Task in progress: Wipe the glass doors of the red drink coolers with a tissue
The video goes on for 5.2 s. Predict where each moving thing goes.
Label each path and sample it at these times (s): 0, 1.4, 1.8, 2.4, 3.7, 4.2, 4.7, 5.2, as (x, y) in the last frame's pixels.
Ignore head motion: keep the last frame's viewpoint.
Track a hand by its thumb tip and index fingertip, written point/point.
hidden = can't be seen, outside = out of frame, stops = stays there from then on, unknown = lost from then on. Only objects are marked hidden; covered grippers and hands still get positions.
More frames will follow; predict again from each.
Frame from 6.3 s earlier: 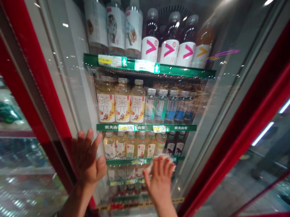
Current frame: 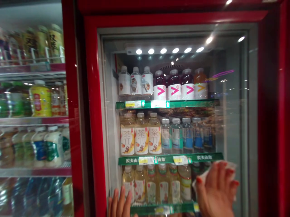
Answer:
white tissue: (215, 178) (166, 210) outside outside outside outside outside outside
right hand: (192, 179)/(205, 164) (156, 210)/(146, 203) unknown

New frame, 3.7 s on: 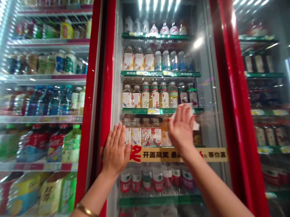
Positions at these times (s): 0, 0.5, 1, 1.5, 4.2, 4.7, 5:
white tissue: (185, 116) (198, 167) (208, 180) (221, 196) outside outside outside
left hand: (129, 144)/(125, 128) (127, 146)/(127, 131) (128, 204)/(132, 191) (125, 202)/(125, 191) unknown
right hand: (169, 122)/(179, 110) (182, 164)/(198, 153) (186, 179)/(203, 170) (197, 196)/(214, 187) outside outside outside

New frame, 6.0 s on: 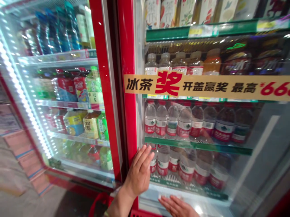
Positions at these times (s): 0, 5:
white tissue: (169, 200) (158, 137)
left hand: (145, 165)/(153, 155) (145, 188)/(132, 181)
right hand: (176, 208)/(158, 198) (142, 148)/(145, 130)

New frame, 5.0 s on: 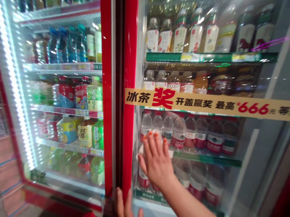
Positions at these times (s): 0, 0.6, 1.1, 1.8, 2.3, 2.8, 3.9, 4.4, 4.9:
white tissue: (155, 146) (198, 159) (195, 129) (259, 167) (246, 186) (218, 148) hidden (176, 187) hidden
left hand: (139, 202)/(126, 194) (158, 166)/(157, 154) (156, 165)/(155, 154) (157, 166)/(156, 154) (158, 166)/(157, 155) (152, 165)/(156, 155) unknown
right hand: (138, 157)/(142, 139) (181, 165)/(195, 149) (177, 137)/(186, 119) (226, 162)/(251, 150) (215, 179)/(237, 169) (195, 156)/(196, 141) (246, 174)/(265, 161) (245, 174)/(265, 162) (244, 175)/(262, 164)

